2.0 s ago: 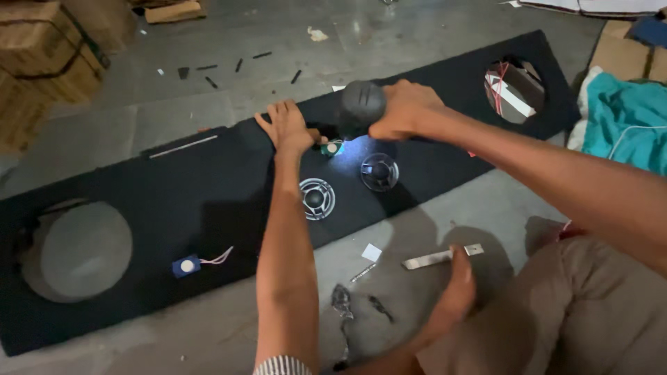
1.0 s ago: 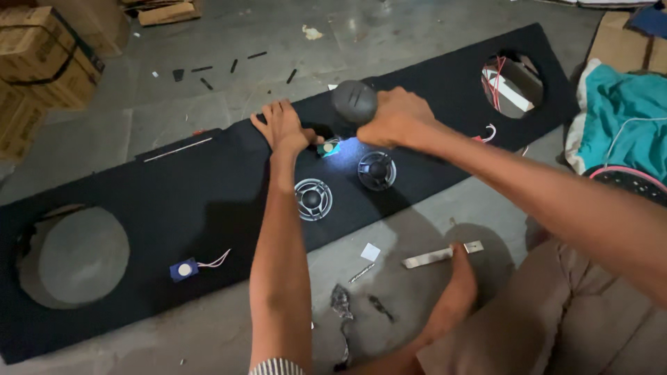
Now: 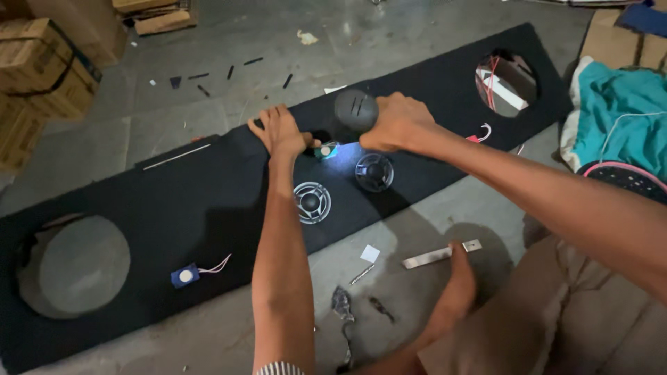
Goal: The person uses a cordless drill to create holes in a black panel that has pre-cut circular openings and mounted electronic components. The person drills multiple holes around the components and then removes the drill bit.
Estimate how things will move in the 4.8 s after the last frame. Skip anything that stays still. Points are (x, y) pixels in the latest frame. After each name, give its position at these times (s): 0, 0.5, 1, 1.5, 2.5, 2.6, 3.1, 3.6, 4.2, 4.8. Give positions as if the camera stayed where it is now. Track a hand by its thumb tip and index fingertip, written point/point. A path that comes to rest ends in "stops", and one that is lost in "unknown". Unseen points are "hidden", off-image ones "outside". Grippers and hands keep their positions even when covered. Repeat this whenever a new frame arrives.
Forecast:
cordless drill: (356, 111) (355, 117) (361, 116) (358, 122) (445, 223) (433, 262) (391, 295) (384, 297) stops
green LED module with wires: (326, 151) (326, 151) (326, 151) (326, 151) (326, 151) (326, 151) (326, 151) (332, 149) (344, 148) (356, 146)
left hand: (316, 142)/(285, 111) (316, 144)/(285, 112) (317, 140)/(285, 106) (319, 148)/(287, 116) (318, 147)/(285, 114) (317, 146)/(283, 111) (318, 151)/(288, 109) (323, 157)/(324, 140) (336, 134)/(336, 129) (342, 140)/(348, 135)
right hand: (375, 136)/(382, 118) (376, 144)/(384, 128) (369, 152)/(381, 141) (371, 151)/(383, 140) (460, 254)/(442, 236) (457, 285)/(438, 260) (398, 271)/(381, 266) (389, 263)/(355, 248) (350, 145)/(343, 136) (372, 149)/(366, 140)

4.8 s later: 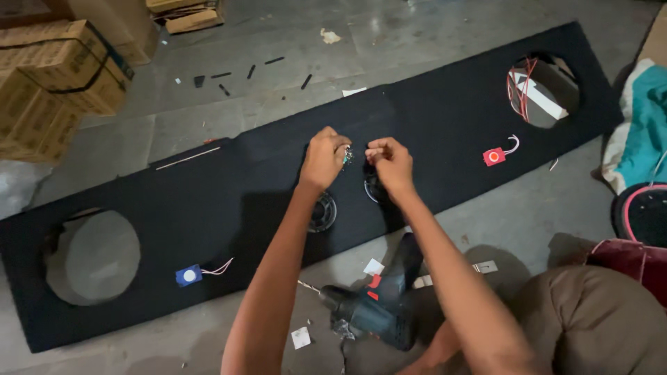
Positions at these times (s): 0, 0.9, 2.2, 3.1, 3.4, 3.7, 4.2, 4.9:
right hand: (375, 156)/(370, 146) (379, 159)/(370, 146) (376, 155)/(370, 147) (374, 154)/(370, 148) (373, 152)/(369, 148) (372, 154)/(369, 148) (430, 156)/(452, 150) (440, 184)/(458, 199)

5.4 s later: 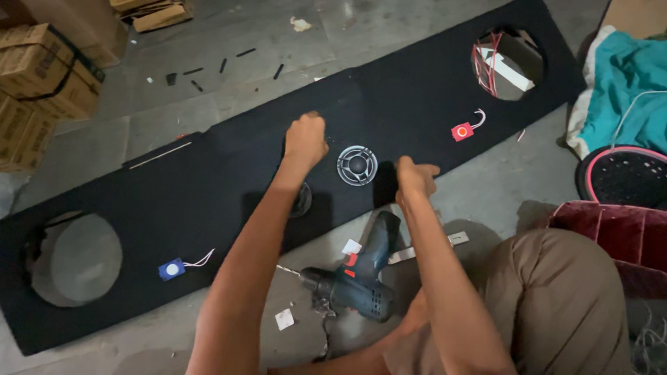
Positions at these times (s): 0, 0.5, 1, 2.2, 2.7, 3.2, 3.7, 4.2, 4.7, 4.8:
right hand: (404, 164)/(432, 173) (412, 164)/(421, 176) (408, 164)/(432, 182) (404, 165)/(418, 178) stops

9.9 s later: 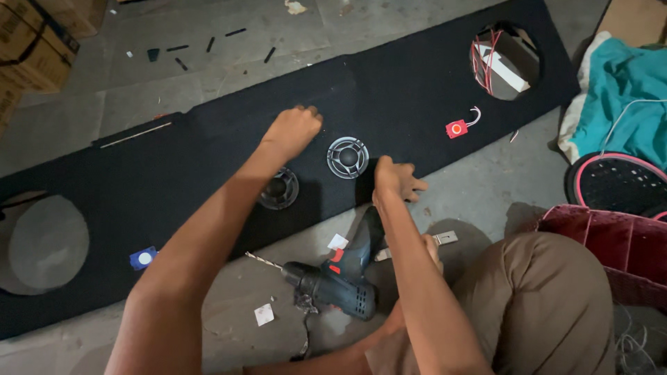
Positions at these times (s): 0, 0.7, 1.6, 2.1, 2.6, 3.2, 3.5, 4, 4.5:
cordless drill: (337, 284) (337, 284) (337, 284) (322, 310) (290, 319) (260, 281) (244, 275) (211, 257) (200, 247)
blue LED module with wires: (144, 258) (144, 258) (144, 258) (144, 258) (144, 258) (147, 265) (148, 268) (138, 272) (140, 268)
left hand: (309, 126)/(313, 123) (311, 126)/(311, 121) (136, 235)/(103, 209) (137, 286)/(54, 256) (167, 285)/(93, 261) (170, 280)/(156, 267) (146, 259)/(138, 263) (128, 262)/(104, 260) (136, 255)/(93, 262)
right hand: (388, 165)/(400, 172) (385, 168)/(398, 171) (325, 243)/(320, 217) (342, 305)/(293, 288) (311, 329)/(273, 295) (231, 344)/(233, 319) (209, 328)/(216, 312) (168, 311)/(184, 286) (167, 308)/(179, 274)

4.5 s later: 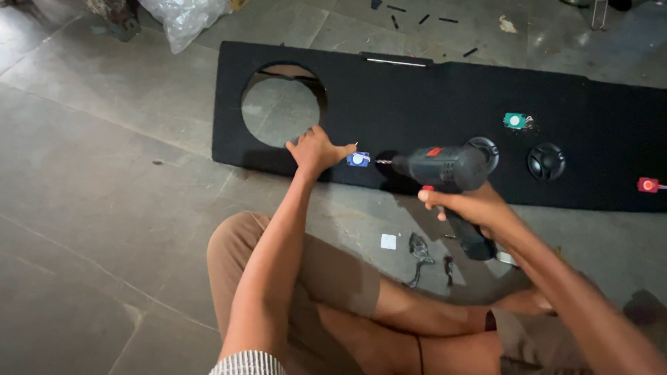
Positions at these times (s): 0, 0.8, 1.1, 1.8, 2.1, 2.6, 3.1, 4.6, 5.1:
cordless drill: (446, 171) (417, 122) (413, 127) (413, 136) (405, 143) (415, 142) (406, 149) (415, 145) (408, 145)
left hand: (353, 149)/(317, 135) (353, 150)/(321, 138) (354, 150)/(324, 140) (354, 149)/(326, 140) (355, 148)/(328, 139) (356, 149)/(326, 140) (353, 149)/(325, 142) (354, 152)/(328, 145) (356, 154)/(329, 148)
right hand: (424, 196)/(427, 180) (426, 165)/(415, 156) (421, 166)/(414, 161) (419, 175)/(418, 175) (413, 174)/(418, 178) (415, 177)/(420, 181) (410, 178)/(416, 185) (419, 182)/(423, 186) (417, 178)/(423, 183)

